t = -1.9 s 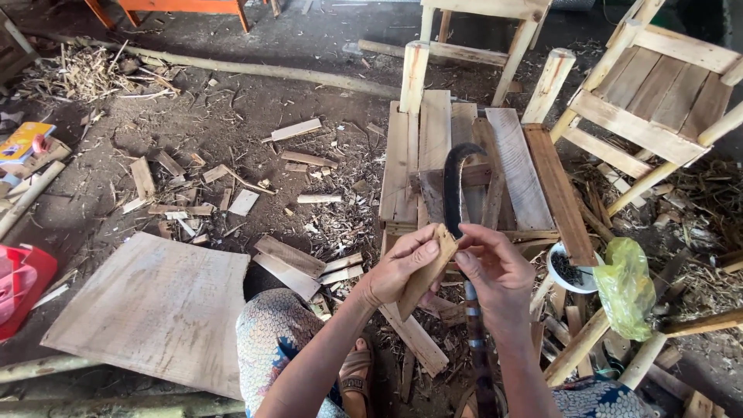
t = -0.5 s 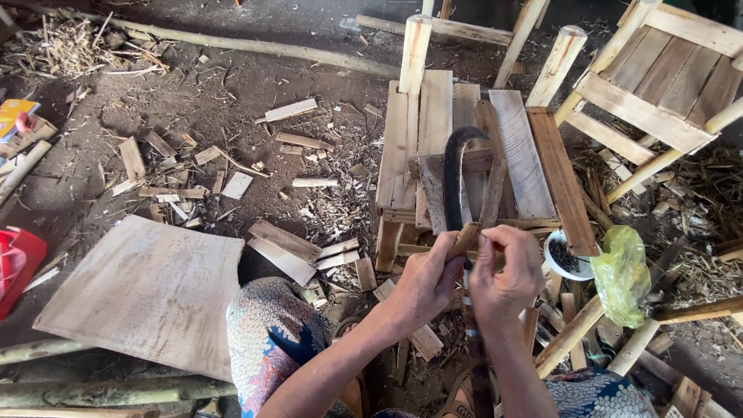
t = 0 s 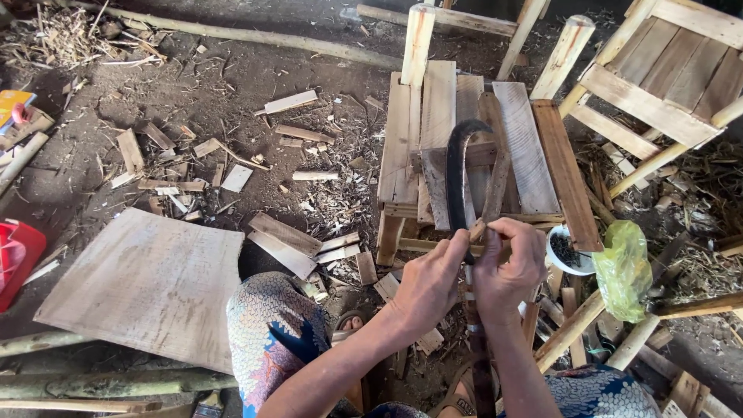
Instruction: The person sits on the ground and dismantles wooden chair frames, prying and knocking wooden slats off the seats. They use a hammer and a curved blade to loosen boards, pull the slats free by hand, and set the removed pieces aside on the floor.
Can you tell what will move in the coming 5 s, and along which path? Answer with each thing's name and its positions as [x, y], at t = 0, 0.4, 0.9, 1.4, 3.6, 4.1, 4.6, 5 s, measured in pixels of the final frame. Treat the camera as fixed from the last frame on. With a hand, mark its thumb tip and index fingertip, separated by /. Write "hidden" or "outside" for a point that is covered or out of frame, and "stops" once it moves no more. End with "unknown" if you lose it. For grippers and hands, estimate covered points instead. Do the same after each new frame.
short wooden slat: [475, 235] [470, 232] [472, 240] [451, 242] [380, 219] [356, 213] [365, 220] [377, 206]
claw hammer with black grip: hidden hidden hidden hidden hidden hidden [734, 265] [621, 179]
left hand: [448, 263]/[467, 243] [443, 264]/[458, 230] [451, 270]/[466, 237] [458, 248]/[463, 222] [396, 214]/[393, 194] [368, 202]/[368, 181] [374, 213]/[378, 191] [388, 200]/[401, 170]
right hand: [490, 224]/[488, 226] [479, 224]/[479, 231] [479, 230]/[480, 238] [704, 327]/[701, 329] unknown

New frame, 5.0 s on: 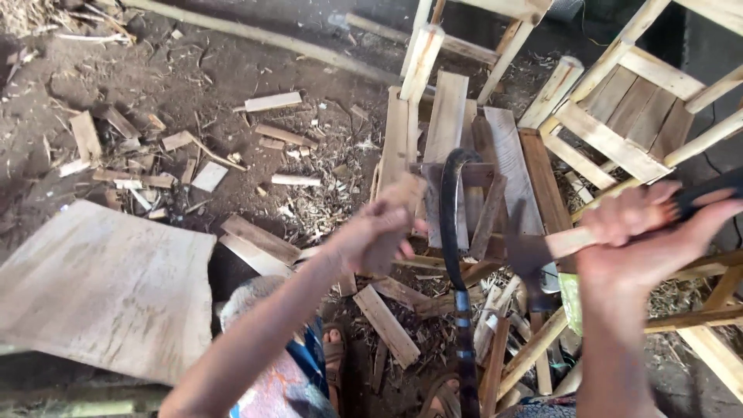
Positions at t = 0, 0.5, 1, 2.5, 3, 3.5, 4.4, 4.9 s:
short wooden slat: [391, 223] [449, 288] [422, 297] [372, 248] [373, 230] [395, 217] [383, 204] [417, 223]
claw hammer with black grip: [650, 218] [594, 273] [508, 374] [475, 282] [486, 287] [501, 247] [536, 193] [555, 216]
left hand: [407, 218]/[415, 187] [454, 298]/[486, 269] [421, 292]/[456, 296] [383, 240]/[389, 226] [383, 233]/[390, 211] [397, 231]/[399, 195] [386, 218]/[394, 200] [420, 244]/[435, 210]
right hand: [729, 205]/[654, 214] [566, 270]/[554, 261] [510, 398]/[484, 332] [453, 251]/[446, 223] [454, 241]/[448, 206] [487, 201]/[455, 190] [526, 174]/[502, 197] [538, 203]/[512, 237]

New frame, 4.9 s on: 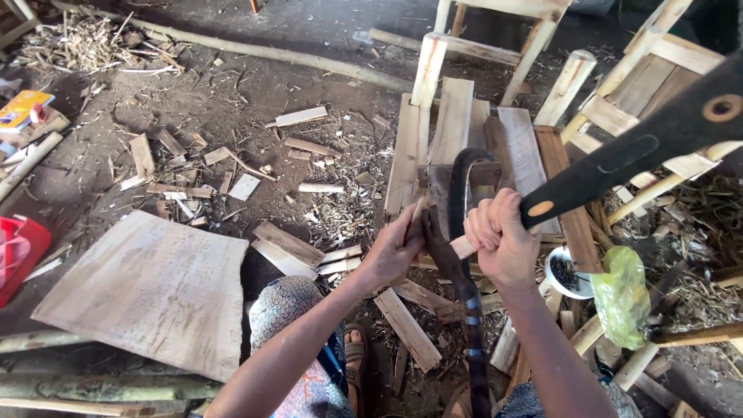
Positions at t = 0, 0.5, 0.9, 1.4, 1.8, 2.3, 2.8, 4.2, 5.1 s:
short wooden slat: [416, 221] [439, 239] [450, 237] [469, 251] [484, 273] [464, 297] [465, 238] [546, 252] [374, 294]
claw hammer with black grip: [540, 207] [573, 204] [595, 213] [660, 254] [691, 264] [668, 266] [718, 273] [618, 279] [657, 284]
left hand: [419, 240]/[433, 208] [444, 252]/[457, 220] [438, 254]/[457, 215] [475, 277]/[478, 265] [497, 285]/[481, 321] [485, 295]/[484, 333] [476, 246]/[485, 273] [565, 274]/[565, 286] [391, 305]/[391, 306]
right hand: [521, 194]/[500, 229] [557, 191]/[533, 231] [570, 193]/[548, 236] [646, 231]/[608, 267] [682, 236]/[632, 273] [640, 247]/[612, 284] [709, 245]/[668, 287] [563, 273]/[569, 269] [629, 268]/[647, 291]

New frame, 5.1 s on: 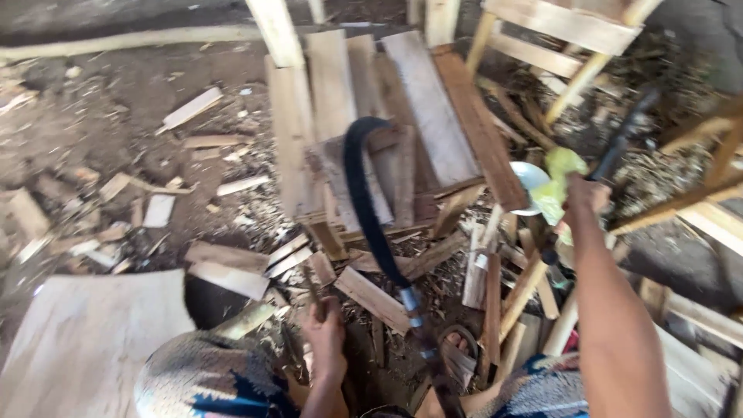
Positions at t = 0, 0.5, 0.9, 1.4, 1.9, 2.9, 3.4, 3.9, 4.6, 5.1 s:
short wooden slat: [313, 296] [342, 304] [363, 310] stops
long-handled curved blade: [402, 282] [402, 282] [403, 292] [461, 239] [451, 259] stops
claw hammer with black grip: [598, 180] [620, 155] [659, 183] [669, 181] [650, 175] [473, 174] [466, 172] [466, 168] [546, 229] [635, 239]
narrow brown wooden slat: [405, 176] [405, 176] [405, 176] [405, 176] [405, 176] [419, 229] [422, 226] [427, 209] [449, 255] [518, 260]
nailed wooden frame piece with short wide board: [348, 183] [348, 183] [348, 183] [348, 183] [356, 185] [366, 220] [374, 240] [373, 221] [371, 204] [370, 207]
long pale wooden plank: [333, 99] [333, 99] [333, 99] [333, 99] [333, 99] [333, 99] [333, 99] [324, 100] [330, 118] [330, 118]
left hand: [335, 301]/[336, 301] [375, 276]/[390, 272] [421, 296]/[427, 292] [476, 240]/[480, 243] [370, 218]/[382, 219] [370, 265]/[380, 270] [397, 183]/[369, 147] [401, 142]/[375, 152] [390, 136]/[379, 140] [390, 134]/[378, 124]
right hand: [569, 172]/[591, 189] [594, 134]/[583, 141] [626, 156]/[609, 162] [642, 157]/[617, 160] [623, 148]/[601, 156] [425, 193]/[441, 178] [428, 178]/[444, 166] [429, 171]/[436, 155] [482, 226]/[490, 224] [573, 227]/[592, 233]

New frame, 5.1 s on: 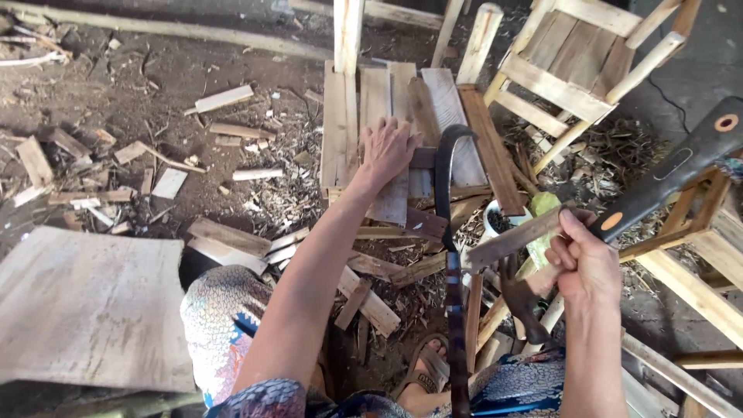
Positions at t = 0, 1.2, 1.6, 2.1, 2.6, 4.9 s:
claw hammer with black grip: [606, 225] [582, 234] [561, 230] [627, 223] [590, 196] hidden
narrow brown wooden slat: [517, 238] [488, 234] [460, 242] [373, 221] [315, 184] [341, 199]
nailed wooden frame piece with short wide board: [392, 192] [392, 169] stops
left hand: [419, 136]/[408, 128] [534, 203]/[530, 198] [478, 198]/[485, 192] [388, 178]/[398, 166] [332, 168]/[330, 166] [360, 172]/[357, 171]
right hand: [562, 214]/[575, 220] [514, 229]/[516, 251] [508, 227]/[496, 237] [618, 202]/[589, 203] [600, 215]/[606, 190] [480, 304]/[476, 281]

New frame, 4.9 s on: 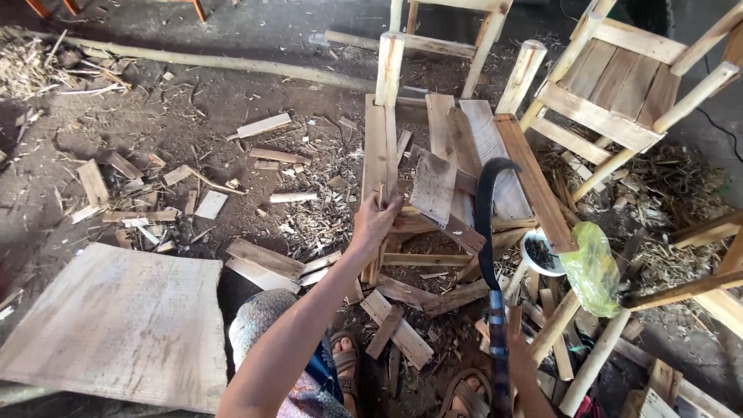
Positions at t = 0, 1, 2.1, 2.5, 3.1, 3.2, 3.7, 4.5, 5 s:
long-handled curved blade: [493, 286] [586, 332] [531, 330] [509, 329] hidden hidden hidden [525, 340] [604, 318]
narrow brown wooden slat: [378, 226] [388, 226] [391, 227] [391, 226] [400, 213] [396, 209] [398, 215] [379, 206] [374, 227]
nailed wooden frame piece with short wide board: [434, 188] [434, 188] [435, 184] [490, 181] stops
long pale wooden plank: [417, 146] [417, 146] [417, 146] [417, 146] [424, 135] [419, 146] [415, 162] stops
left hand: [400, 202]/[396, 200] [412, 208]/[408, 201] [412, 207]/[408, 205] [412, 214]/[406, 208] [417, 207]/[416, 201] [415, 204]/[412, 200] [415, 220]/[399, 196] [388, 202]/[375, 197] [379, 207]/[386, 189]
right hand: [518, 337]/[514, 312] [575, 334]/[573, 336] [479, 215]/[472, 227] [516, 219]/[507, 228] [510, 225]/[502, 233] [508, 226]/[500, 234] [515, 226]/[496, 232] [519, 348]/[523, 348] [609, 327]/[598, 329]

